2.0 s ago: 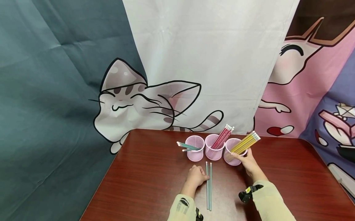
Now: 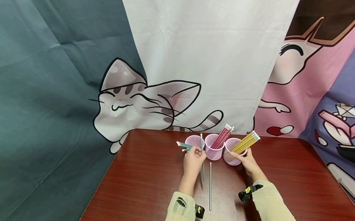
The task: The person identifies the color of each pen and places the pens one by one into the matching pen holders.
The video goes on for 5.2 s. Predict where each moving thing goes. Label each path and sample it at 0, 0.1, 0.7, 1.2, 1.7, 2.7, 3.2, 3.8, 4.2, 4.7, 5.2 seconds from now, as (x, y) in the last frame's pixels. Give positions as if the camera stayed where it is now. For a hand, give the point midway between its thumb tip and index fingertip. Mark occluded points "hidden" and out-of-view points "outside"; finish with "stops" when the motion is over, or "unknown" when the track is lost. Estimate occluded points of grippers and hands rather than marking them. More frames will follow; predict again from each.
teal pencil: (202, 158) (202, 156) (197, 148) (194, 146) (190, 145) hidden hidden hidden hidden hidden hidden
left hand: (202, 153) (201, 152) (194, 146) (191, 145) (188, 144) (194, 150) (192, 151) (194, 154) (210, 177) (210, 181) (210, 181)

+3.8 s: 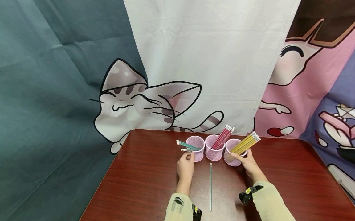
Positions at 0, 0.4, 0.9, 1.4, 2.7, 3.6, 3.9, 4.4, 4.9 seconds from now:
teal pencil: (211, 187) (211, 187) (212, 188) (209, 186) (209, 167) (200, 153) (198, 152) (184, 146) (190, 147)
left hand: (194, 155) (210, 178) (210, 182) (211, 182) (207, 162) (197, 150) (194, 149) (182, 145) (186, 147)

